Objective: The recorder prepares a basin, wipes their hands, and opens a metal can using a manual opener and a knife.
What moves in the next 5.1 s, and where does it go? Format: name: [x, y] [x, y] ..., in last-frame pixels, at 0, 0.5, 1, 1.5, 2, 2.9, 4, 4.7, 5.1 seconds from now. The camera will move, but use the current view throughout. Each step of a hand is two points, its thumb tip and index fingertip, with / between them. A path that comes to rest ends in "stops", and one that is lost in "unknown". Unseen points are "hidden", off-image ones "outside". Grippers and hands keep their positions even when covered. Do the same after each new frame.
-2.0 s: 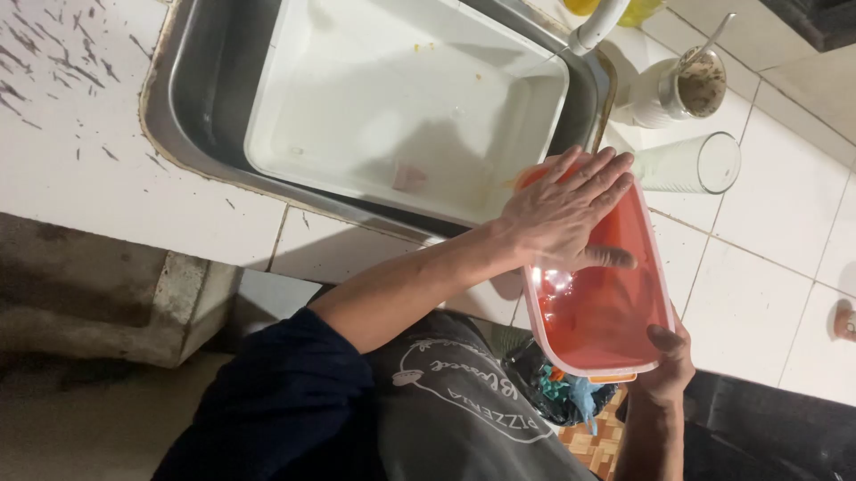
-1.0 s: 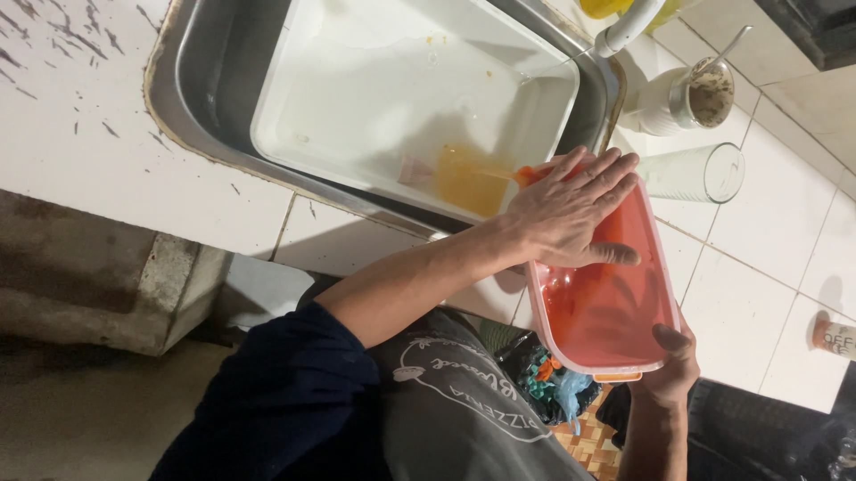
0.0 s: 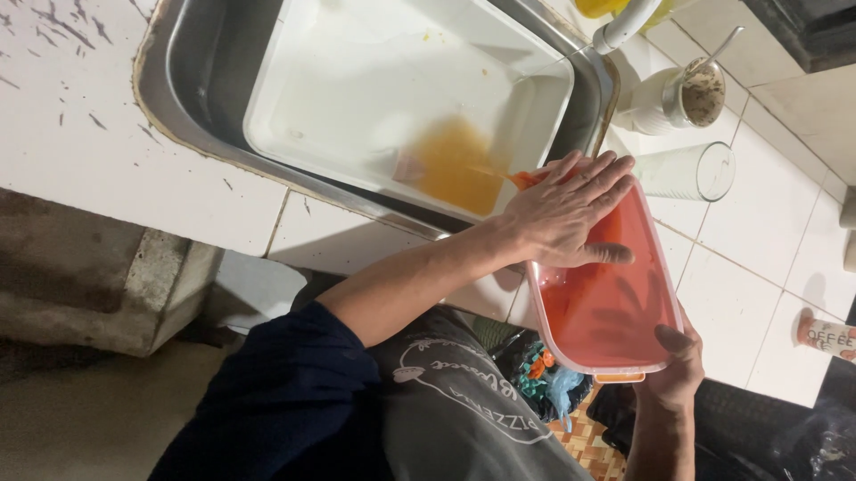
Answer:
right hand: [659, 328]/[649, 280] [660, 326]/[651, 276] [661, 322]/[652, 276] [664, 324]/[653, 273] [666, 325]/[656, 271] [669, 326]/[664, 274] [679, 333]/[669, 275] [679, 325]/[671, 272] [675, 327]/[672, 273]

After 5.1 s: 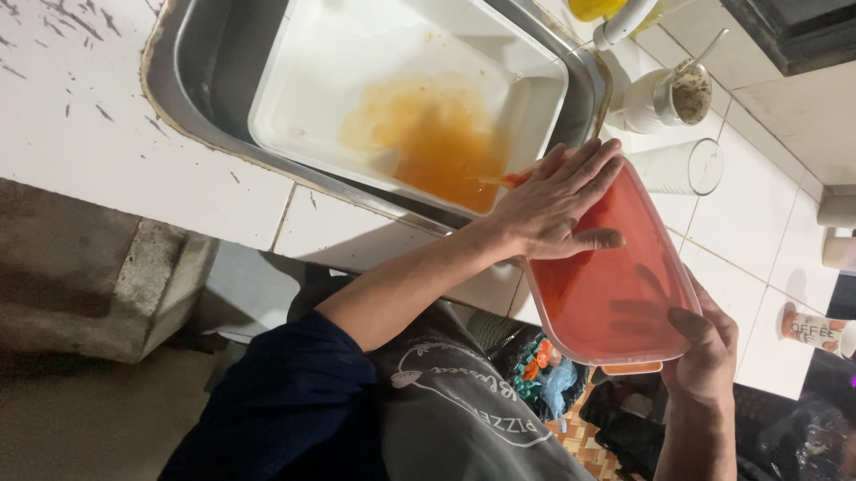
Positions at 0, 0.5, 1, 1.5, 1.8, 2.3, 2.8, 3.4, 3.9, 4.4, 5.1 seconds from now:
pink tub of red peppers: [609, 266] [607, 265] [608, 260] [608, 255] [607, 253] [594, 261] [560, 261] [576, 229] [591, 240] [582, 248] [561, 265]
left hand: [611, 244]/[617, 157] [610, 244]/[618, 154] [612, 237]/[615, 149] [612, 232]/[613, 142] [612, 231]/[613, 140] [605, 236]/[608, 147] [614, 254]/[642, 187] [639, 163]/[659, 122] [505, 73]/[519, 74] [415, 123]/[397, 68] [346, 309]/[293, 281]
right hand: [670, 315]/[665, 264] [674, 316]/[666, 262] [678, 311]/[669, 258] [678, 302]/[671, 248] [678, 301]/[671, 248] [657, 302]/[642, 254] [588, 306]/[571, 266] [596, 308]/[590, 255] [607, 314]/[605, 264] [606, 322]/[600, 270] [627, 304]/[595, 245]

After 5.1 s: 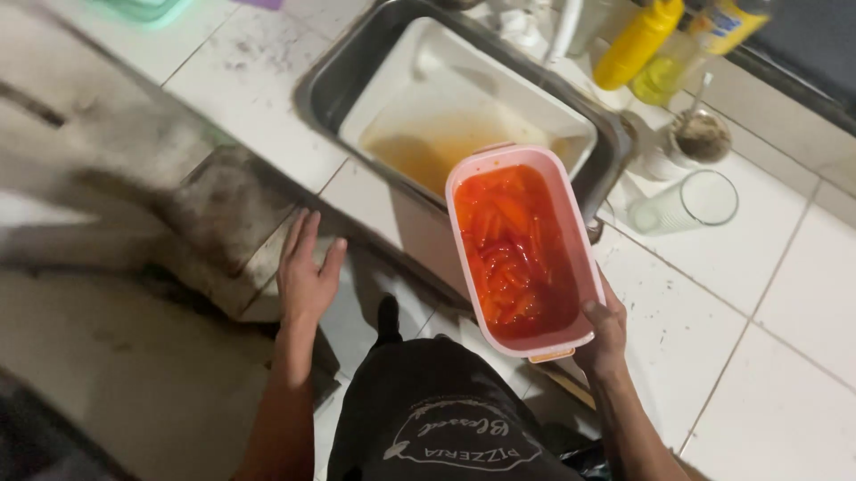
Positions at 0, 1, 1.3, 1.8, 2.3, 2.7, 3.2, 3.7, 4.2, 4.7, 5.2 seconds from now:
pink tub of red peppers: [523, 251] outside outside outside outside outside outside outside stops
left hand: [340, 240]/[314, 210] outside outside outside outside outside outside outside outside outside outside
right hand: [589, 305]/[577, 255] outside outside outside outside outside outside outside outside outside outside

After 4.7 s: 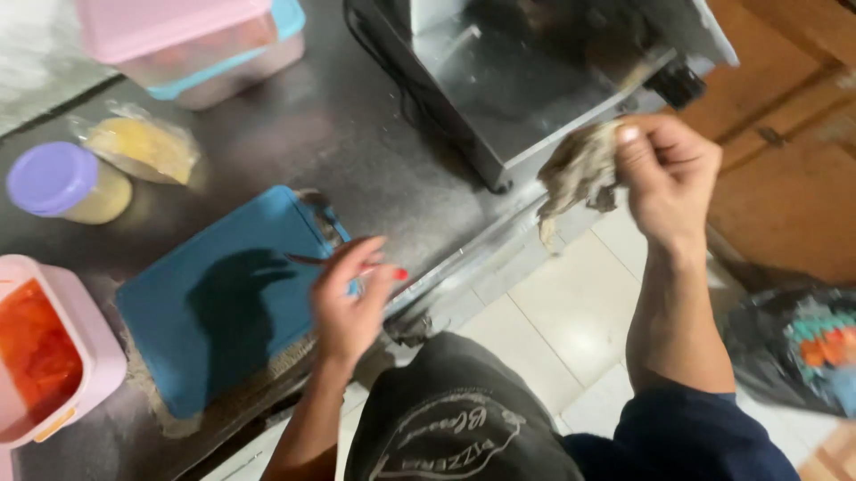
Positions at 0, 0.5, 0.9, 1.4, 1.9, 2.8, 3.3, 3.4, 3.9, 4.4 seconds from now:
beige rag: [582, 174] [594, 331] [658, 393] [660, 448] [675, 461] [633, 397] [585, 414] [606, 397] [608, 463] [569, 471]
left hand: [389, 266]/[378, 241] [490, 309]/[509, 291] [617, 391]/[648, 382] [652, 420]/[723, 344] outside/[812, 459] [638, 441]/[700, 357] [576, 360]/[631, 322] [587, 376]/[632, 342] [591, 410]/[697, 350] [634, 427]/[628, 375]
right hand: [639, 124]/[626, 129] [705, 335]/[687, 342] [769, 394]/[747, 382] [691, 399]/[651, 366] outside/[761, 421] [661, 368]/[627, 341] [600, 464]/[605, 403] [621, 421]/[629, 367] [656, 378]/[593, 356] [661, 409]/[568, 379]

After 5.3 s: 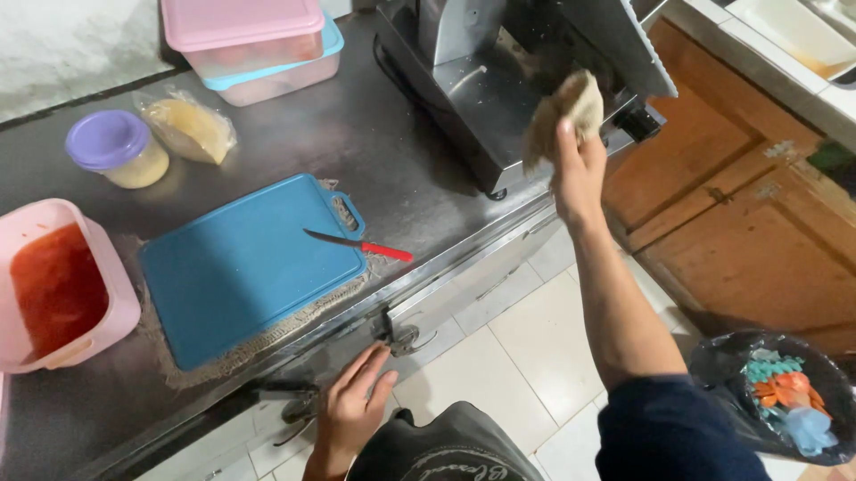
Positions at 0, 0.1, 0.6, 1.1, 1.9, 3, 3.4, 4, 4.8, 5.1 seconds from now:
beige rag: [562, 118] [539, 96] [505, 129] stops
blue-labeled metal can: hidden hidden hidden hidden hidden hidden hidden [379, 190] [388, 207] [388, 207]
left hand: [393, 372]/[385, 350] [383, 369]/[373, 347] [398, 318]/[390, 294] [533, 279]/[518, 239] [469, 193]/[414, 154] outside outside [399, 178]/[347, 141] [596, 225]/[596, 186] [652, 218]/[655, 184]
right hand: [566, 125]/[559, 109] [550, 96]/[551, 79] [528, 344]/[532, 332] [658, 343]/[690, 317] [646, 299]/[665, 262] unknown

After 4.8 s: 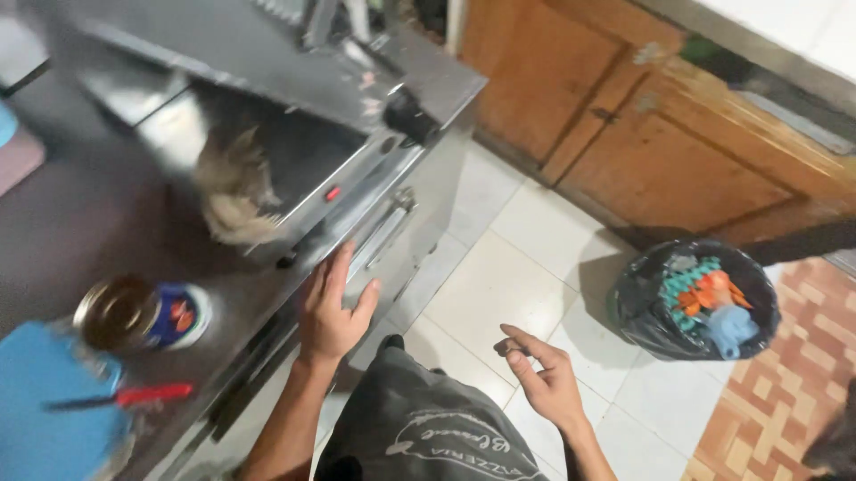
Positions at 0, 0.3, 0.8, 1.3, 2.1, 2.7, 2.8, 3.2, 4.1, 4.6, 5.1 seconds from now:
small metal can opener: hidden hidden hidden hidden hidden hidden hidden outside [600, 221] [488, 363] [348, 391]
left hand: [371, 282]/[344, 244] [461, 229]/[453, 188] [551, 107]/[549, 81] outside outside unknown
right hand: [511, 352]/[506, 329] [578, 306]/[578, 289] [648, 156]/[653, 148] [784, 79]/[794, 71] outside outside outside [819, 51]/[800, 48] [617, 201]/[591, 197] [495, 348]/[494, 350] [353, 379]/[353, 381]

